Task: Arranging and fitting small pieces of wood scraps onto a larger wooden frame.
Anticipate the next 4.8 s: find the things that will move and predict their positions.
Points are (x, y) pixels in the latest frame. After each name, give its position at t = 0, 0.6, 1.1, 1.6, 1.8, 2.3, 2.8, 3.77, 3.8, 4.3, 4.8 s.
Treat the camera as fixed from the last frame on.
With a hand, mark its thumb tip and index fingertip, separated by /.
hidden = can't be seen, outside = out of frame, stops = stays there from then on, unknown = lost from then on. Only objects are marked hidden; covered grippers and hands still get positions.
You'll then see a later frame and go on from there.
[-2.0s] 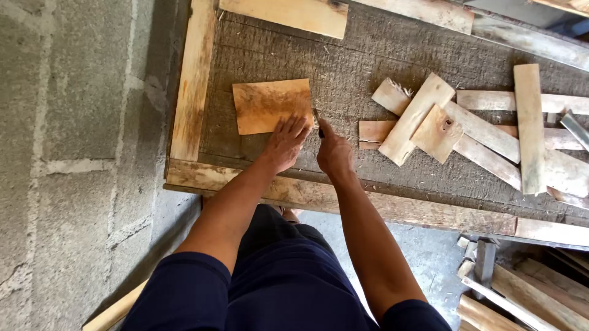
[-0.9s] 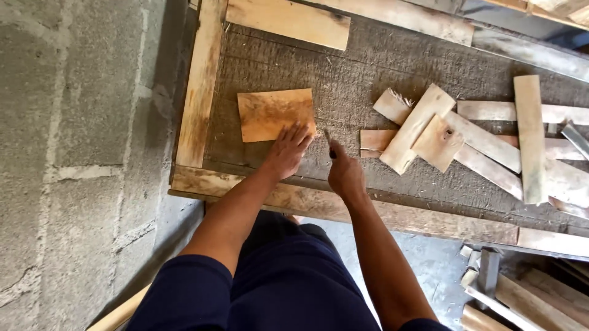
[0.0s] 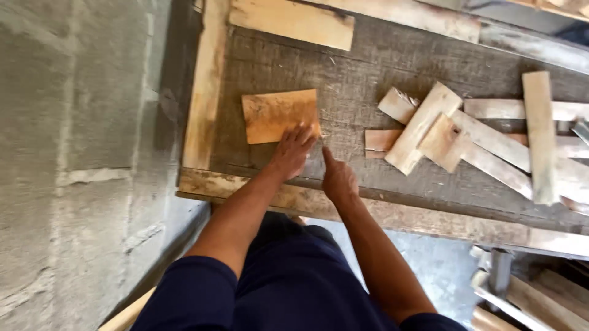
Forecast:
orange-brown rectangular veneer piece: (281, 116) (282, 117) (281, 124) (276, 115) (273, 88) (266, 66) (266, 64) (267, 63) (267, 63) (266, 61) (264, 58)
red utility knife: (326, 150) (366, 150) (368, 166) (368, 166) (368, 166) (368, 166) (368, 166) (368, 166) (368, 166) (368, 166) hidden
left hand: (303, 155)/(316, 136) (286, 147)/(286, 130) (248, 146)/(239, 141) (242, 136)/(241, 135) (234, 106)/(233, 104) (232, 85)/(227, 77) (234, 85)/(229, 79) (234, 84)/(231, 75) (234, 84)/(231, 75) (251, 63)/(244, 51) (287, 34)/(275, 1)
right hand: (332, 172)/(324, 148) (368, 172)/(375, 146) (327, 151)/(322, 137) (315, 131)/(317, 127) (309, 110)/(312, 106) (302, 93)/(304, 90) (303, 89)/(305, 87) (302, 88)/(304, 85) (302, 88)/(304, 86) (303, 86)/(306, 84) (313, 66)/(330, 36)

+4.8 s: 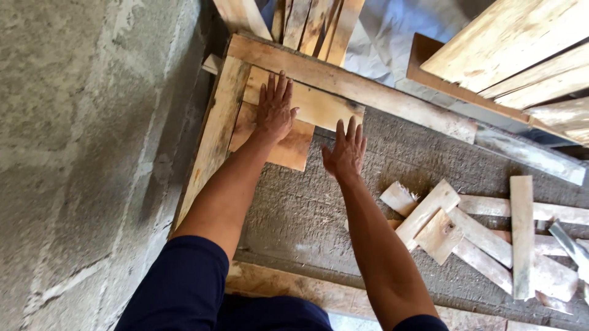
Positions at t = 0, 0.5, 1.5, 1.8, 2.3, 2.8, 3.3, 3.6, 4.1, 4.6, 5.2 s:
left hand: (298, 109)/(290, 78) (299, 101)/(291, 70) (299, 103)/(289, 72) (299, 103)/(288, 73) (297, 104)/(276, 77) (297, 106)/(276, 79) (296, 105)/(275, 79) (295, 106)/(274, 77) (297, 106)/(276, 78) (291, 104)/(269, 77) (253, 149)/(242, 128)
right hand: (323, 147)/(343, 119) (320, 152)/(344, 126) (320, 152)/(343, 125) (321, 153)/(344, 126) (321, 154)/(344, 126) (320, 154)/(343, 125) (320, 154)/(345, 125) (319, 153)/(344, 125) (321, 152)/(345, 125) (318, 156)/(343, 130) (294, 171)/(306, 142)

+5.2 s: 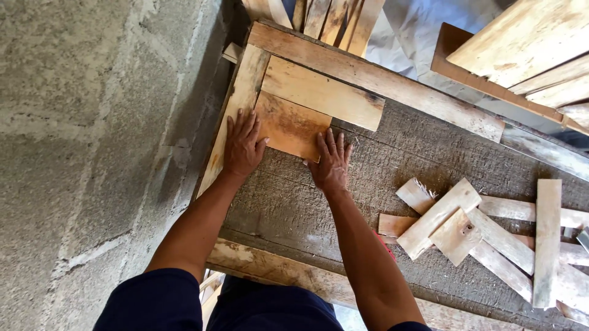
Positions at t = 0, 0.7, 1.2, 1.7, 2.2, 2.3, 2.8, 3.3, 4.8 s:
small square wood piece with knot: (456, 236) (456, 236) (456, 236) (456, 236) (456, 236) (456, 236) (457, 240) (547, 261) (534, 263)
medium pale wood plank: (439, 218) (439, 218) (439, 218) (439, 218) (439, 218) (439, 218) (438, 224) (432, 213) (458, 243)
long pale wood strip with dark stain: (547, 243) (547, 243) (547, 243) (547, 243) (547, 243) (547, 243) (547, 243) (547, 243) (426, 194)
left hand: (266, 137)/(256, 116) (272, 142)/(257, 118) (274, 142)/(258, 118) (276, 143)/(260, 115) (353, 230)/(343, 224) (361, 237)/(349, 241) (407, 254)/(406, 244) (402, 233)/(400, 230) (417, 246)/(413, 226)
right hand: (305, 162)/(319, 133) (311, 162)/(320, 132) (312, 160)/(320, 132) (321, 206)/(338, 182) (424, 258)/(458, 253) (427, 262)/(461, 256) (449, 267)/(470, 252) (541, 280)/(523, 271) (431, 281)/(469, 267)

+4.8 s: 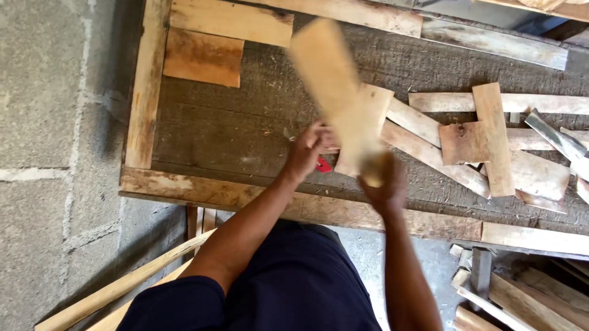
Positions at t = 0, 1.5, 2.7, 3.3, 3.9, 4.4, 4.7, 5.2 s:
red utility knife: (322, 165) (320, 137) (295, 158) (293, 162) (292, 172) (300, 139) (295, 124) (297, 129)
long pale wood strip with dark stain: (338, 92) (226, 131) (226, 134) stops
left hand: (327, 138)/(327, 124) (230, 145)/(228, 138) (278, 158)/(291, 147) (278, 157)/(290, 143) (276, 156)/(290, 143) (238, 149)/(240, 131) (165, 135)/(163, 131) (217, 150)/(216, 149)
right hand: (357, 177)/(386, 152) (319, 143)/(319, 124) (297, 169)/(299, 151) (292, 180)/(294, 157) (295, 186)/(294, 166) (285, 163)/(287, 142) (282, 163)/(285, 123) (281, 169)/(288, 136)

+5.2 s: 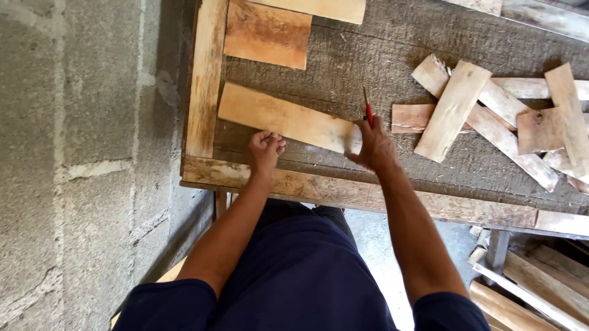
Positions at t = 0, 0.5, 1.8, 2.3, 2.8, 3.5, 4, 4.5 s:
red utility knife: (369, 114) (401, 147) (468, 154) (402, 78) (394, 49) (390, 47) (389, 47) (386, 55)
long pale wood strip with dark stain: (289, 119) (365, 81) (371, 95) (367, 95) (367, 94) (367, 93) stops
left hand: (275, 134)/(272, 133) (346, 122)/(343, 105) (350, 129)/(353, 107) (355, 157)/(364, 108) (354, 148)/(364, 106) (350, 142)/(366, 106) stops
right hand: (348, 156)/(358, 120) (355, 166)/(387, 143) (418, 154)/(463, 144) (402, 93)/(409, 68) (392, 77)/(403, 41) (390, 79)/(399, 41) (389, 77)/(395, 43) (389, 84)/(391, 54)

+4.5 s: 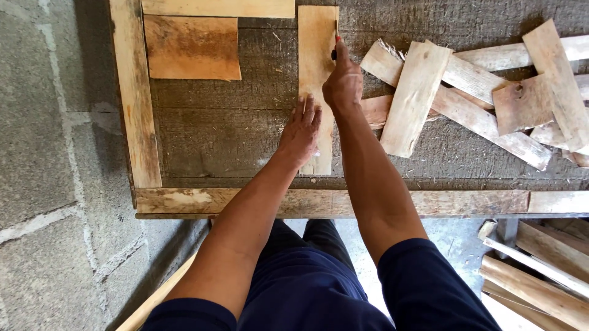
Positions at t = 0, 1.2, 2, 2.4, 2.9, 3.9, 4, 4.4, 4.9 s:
red utility knife: (337, 45) (334, 59) (335, 75) (335, 80) (334, 92) (335, 114) (335, 116) (334, 133) (334, 142)
right hand: (346, 76)/(342, 43) (344, 87)/(340, 57) (342, 93)/(338, 72) (346, 104)/(338, 79) (340, 113)/(337, 87) (337, 133)/(338, 115) (339, 139)/(341, 115) (337, 151)/(337, 130) (337, 162)/(337, 142)

